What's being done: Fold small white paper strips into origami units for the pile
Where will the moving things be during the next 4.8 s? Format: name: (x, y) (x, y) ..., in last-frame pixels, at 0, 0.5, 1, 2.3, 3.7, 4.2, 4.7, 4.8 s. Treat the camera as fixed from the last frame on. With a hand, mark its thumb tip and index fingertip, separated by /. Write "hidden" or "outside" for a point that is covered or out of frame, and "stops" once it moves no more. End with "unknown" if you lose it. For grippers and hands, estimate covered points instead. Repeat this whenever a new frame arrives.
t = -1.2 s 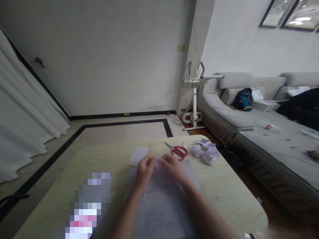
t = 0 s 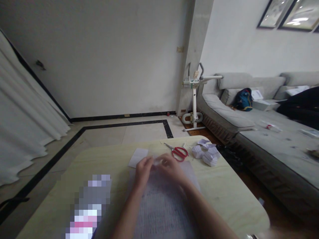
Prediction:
right hand: (159, 165)/(157, 160) (162, 158)/(162, 161) (162, 159)/(162, 156) (163, 157)/(164, 158) (164, 156)/(162, 156) (161, 159)/(159, 157) stops

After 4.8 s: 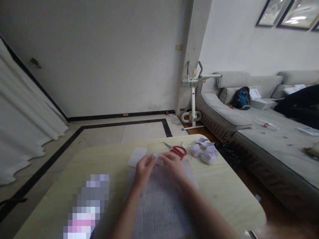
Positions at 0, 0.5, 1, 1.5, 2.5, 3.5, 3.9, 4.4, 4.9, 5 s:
small folded white paper strip: (158, 158) (155, 160) (156, 160) (156, 160) (156, 161) (164, 156) (161, 159) (158, 159) stops
left hand: (157, 158)/(156, 156) (158, 159)/(158, 161) (160, 160)/(161, 158) (159, 160)/(161, 159) (159, 160)/(160, 161) (160, 162)/(162, 166) (160, 161)/(161, 166) (160, 160)/(160, 163) (157, 159)/(157, 156) (158, 161)/(158, 155)
right hand: (161, 157)/(159, 158) (160, 158)/(159, 157) (161, 157)/(159, 159) (160, 158)/(159, 159) (161, 157)/(160, 159) (166, 152)/(166, 159) (163, 154)/(163, 160) stops

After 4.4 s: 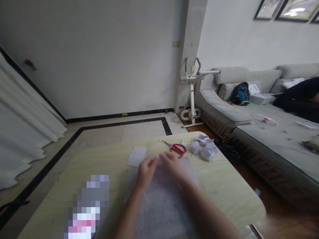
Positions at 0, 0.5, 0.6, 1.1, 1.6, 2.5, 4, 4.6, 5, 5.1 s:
left hand: (159, 159)/(160, 161) (156, 158)/(156, 155) (158, 159)/(158, 154) (160, 161)/(159, 153) (158, 159)/(158, 154) (157, 157)/(159, 157) (157, 157)/(159, 158) (157, 157)/(158, 158) (156, 157)/(157, 161) (156, 158)/(158, 161)

